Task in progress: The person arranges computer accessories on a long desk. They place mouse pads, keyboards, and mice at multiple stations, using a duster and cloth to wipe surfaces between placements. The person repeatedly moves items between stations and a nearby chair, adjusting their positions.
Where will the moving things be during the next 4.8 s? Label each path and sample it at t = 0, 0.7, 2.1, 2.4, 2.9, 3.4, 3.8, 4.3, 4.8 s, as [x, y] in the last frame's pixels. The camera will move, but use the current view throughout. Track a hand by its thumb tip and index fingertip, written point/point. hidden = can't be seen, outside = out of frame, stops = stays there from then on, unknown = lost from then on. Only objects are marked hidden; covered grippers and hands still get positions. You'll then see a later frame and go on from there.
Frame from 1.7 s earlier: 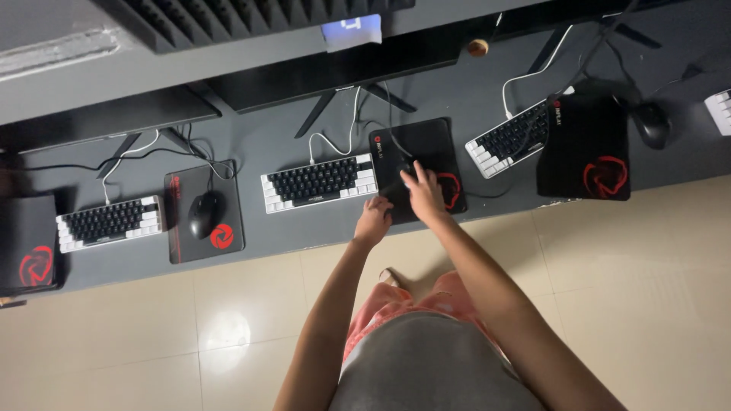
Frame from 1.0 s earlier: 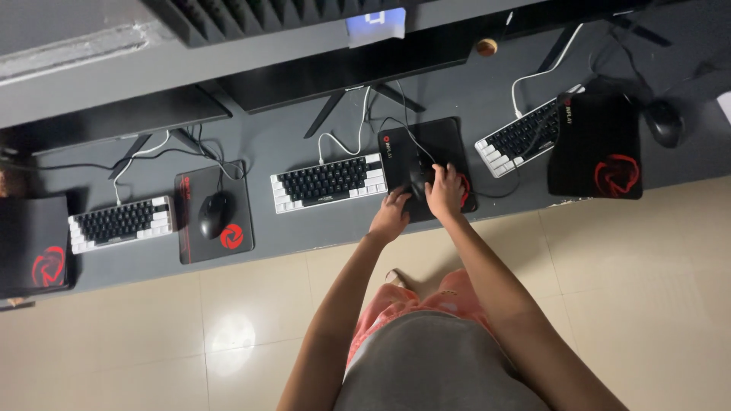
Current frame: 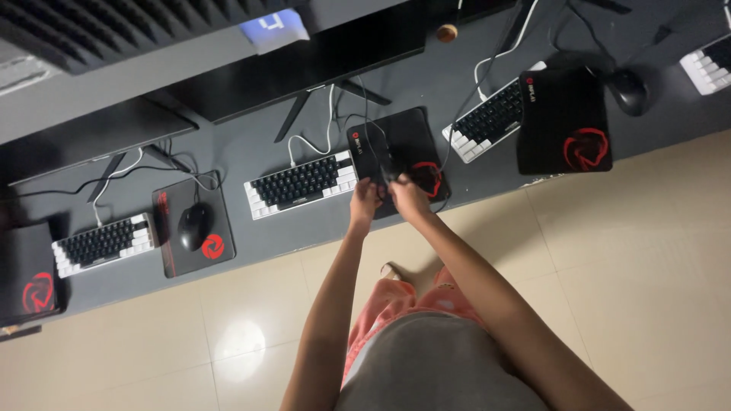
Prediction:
black wired mouse: [389, 169] [412, 170] [371, 194] stops
black and white keyboard: [300, 184] [300, 184] [315, 179] [318, 180] [317, 181] [311, 183] [157, 279] stops
black mouse pad with red logo: [564, 120] [564, 120] [564, 120] [564, 120] [564, 120] [564, 120] [564, 120] [564, 120] [427, 185]
left hand: [373, 185]/[371, 179] [398, 198]/[395, 187] [315, 202]/[296, 188] [306, 208]/[277, 201] [299, 211]/[275, 204] [316, 210]/[293, 201] [373, 217]/[376, 203] [424, 224]/[428, 213] [397, 214]/[383, 195]
right hand: [391, 198]/[389, 193] [399, 184]/[416, 157] [368, 186]/[374, 160] [369, 188]/[374, 164] [369, 191]/[378, 166] [366, 194]/[374, 166] [376, 211]/[373, 192] [441, 219]/[438, 210] [449, 208]/[464, 193]

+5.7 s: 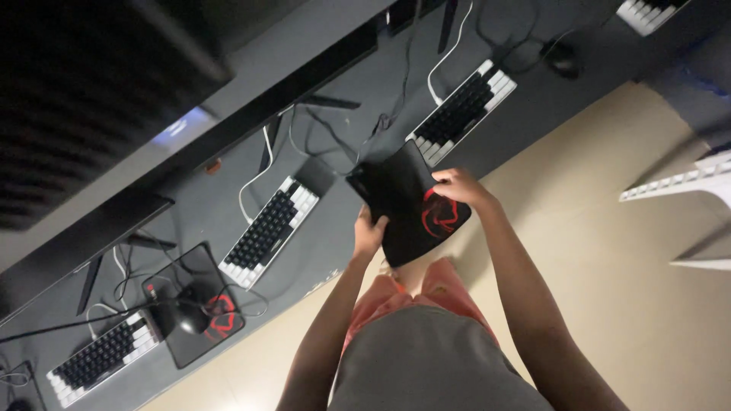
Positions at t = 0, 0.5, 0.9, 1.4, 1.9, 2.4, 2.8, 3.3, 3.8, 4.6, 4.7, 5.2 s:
black mouse pad with red logo: [408, 203] [422, 167] [455, 134] [455, 134] [455, 134] [455, 134] [455, 134] [455, 134] [455, 134] [411, 151] [406, 154] [389, 158]
black and white keyboard: [268, 232] [268, 232] [268, 232] [268, 232] [304, 217] [297, 216] [299, 210] [300, 206] [297, 205] [276, 219] stops
black wired mouse: [387, 175] [387, 175] [387, 175] [387, 175] [387, 175] [387, 175] [387, 175] [387, 175] [387, 175] [346, 182] [341, 183] [338, 185]
left hand: [384, 217]/[376, 198] [398, 193]/[376, 181] [402, 196]/[392, 186] [340, 226]/[326, 219] [321, 247]/[294, 250] [300, 241]/[271, 253] [297, 231]/[272, 238] [300, 229]/[275, 230] [297, 233]/[272, 230] [377, 202]/[362, 180] [376, 199]/[357, 177] [365, 200]/[356, 183]
right hand: [435, 189]/[442, 187] [450, 161]/[451, 147] [423, 188]/[410, 174] [364, 206]/[351, 192] [354, 186]/[354, 159] [353, 194]/[356, 165] [365, 194]/[369, 179] [366, 192]/[374, 174] [363, 191]/[370, 175] [435, 152]/[446, 133] [435, 156]/[450, 131] [419, 152]/[420, 134]

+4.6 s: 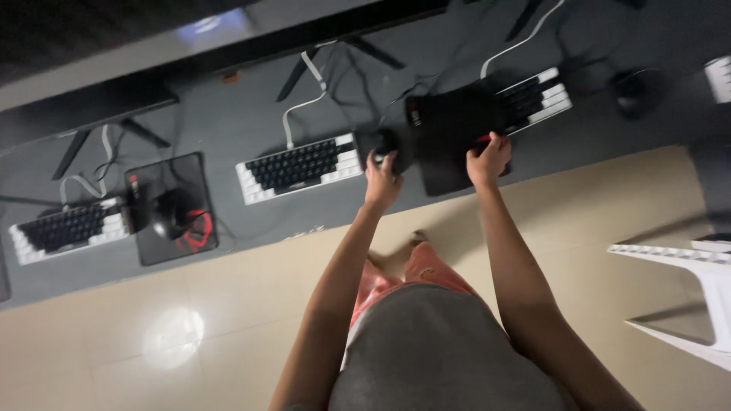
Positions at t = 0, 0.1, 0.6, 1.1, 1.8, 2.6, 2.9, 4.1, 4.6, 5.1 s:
black mouse pad with red logo: [455, 137] [447, 138] [436, 135] [425, 127] [424, 112] [403, 125] [411, 125] [411, 133] [449, 153] [449, 153]
black wired mouse: [384, 147] [377, 146] [371, 148] [386, 154] [402, 150] [389, 154] [393, 148] [403, 147] stops
left hand: [400, 177]/[393, 150] [400, 174]/[389, 145] [388, 171]/[386, 151] [393, 158]/[384, 142] [409, 160]/[401, 142] [399, 169]/[393, 148] [401, 162]/[399, 144] [360, 192]/[357, 188] [357, 194]/[355, 191] [343, 206]/[336, 198]
right hand: [474, 147]/[494, 131] [473, 150]/[497, 130] [459, 141]/[467, 123] [430, 136]/[429, 118] [450, 126]/[446, 119] [420, 147]/[427, 119] [429, 162]/[428, 132] [433, 175]/[426, 149] [430, 166]/[431, 156] [378, 210]/[374, 199]

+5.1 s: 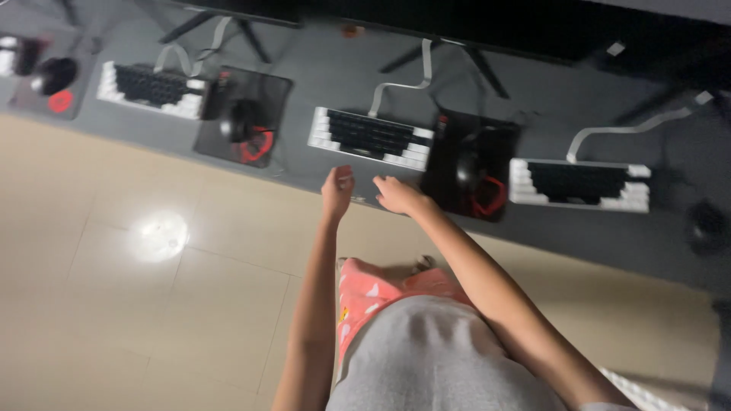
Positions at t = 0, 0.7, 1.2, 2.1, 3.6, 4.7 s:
stack of black mouse pads: hidden hidden [116, 142] [116, 142] [311, 200] [533, 368]
left hand: [350, 177]/[348, 167] [294, 296]/[282, 282] [300, 343]/[293, 332] [241, 210]/[235, 200] [270, 198]/[286, 181] [503, 319]/[499, 312]
right hand: [379, 195]/[381, 184] [315, 276]/[295, 257] [326, 278]/[313, 268] [307, 169]/[312, 157] [374, 201]/[372, 191] [543, 376]/[536, 375]

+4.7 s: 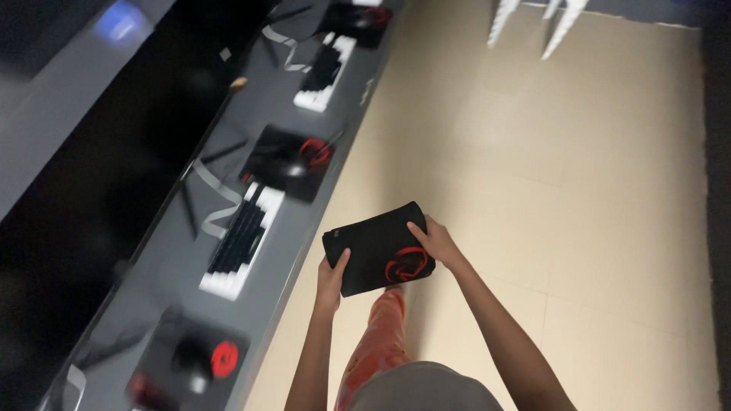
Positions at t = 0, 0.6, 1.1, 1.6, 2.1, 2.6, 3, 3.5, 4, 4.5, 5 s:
stack of black mouse pads: [378, 249] [445, 201] [448, 153] [475, 87] [470, 19] outside outside outside outside outside hidden
left hand: [347, 251]/[349, 246] [412, 202]/[408, 198] [413, 166]/[410, 167] [434, 105]/[431, 105] [428, 51]/[423, 54] outside outside outside outside outside [391, 30]/[385, 30]
right hand: [409, 224]/[416, 222] [479, 191]/[485, 191] [479, 150]/[486, 141] [505, 77]/[508, 71] [498, 10]/outside outside outside outside outside outside outside

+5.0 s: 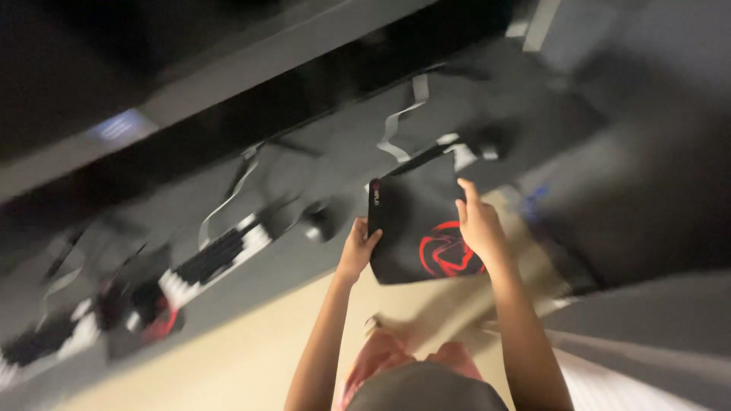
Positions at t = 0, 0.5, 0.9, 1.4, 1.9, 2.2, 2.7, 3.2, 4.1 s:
black mouse pad with red logo: [425, 219] [207, 292] [251, 263] [265, 213] [251, 218] [240, 227] [231, 218] stops
black and white keyboard: [216, 260] [216, 260] [216, 260] [216, 260] [216, 260] [216, 260] [216, 260] [223, 240] [251, 226]
black wired mouse: [316, 220] [316, 220] [316, 220] [264, 230] [254, 234] [249, 236] [202, 229] stops
left hand: [379, 230]/[376, 224] [243, 285]/[228, 277] [283, 276]/[275, 270] [291, 245]/[277, 222] [289, 241]/[275, 220] [299, 247]/[289, 221] [242, 261]/[244, 249] [188, 289]/[147, 288] [218, 261]/[188, 253]
right hand: [459, 200]/[465, 185] [306, 241]/[305, 226] [339, 226]/[339, 214] [343, 195]/[344, 186] [320, 207]/[323, 196] [311, 214]/[312, 202] [272, 256]/[268, 252] [258, 234]/[260, 213] [291, 223]/[298, 209]

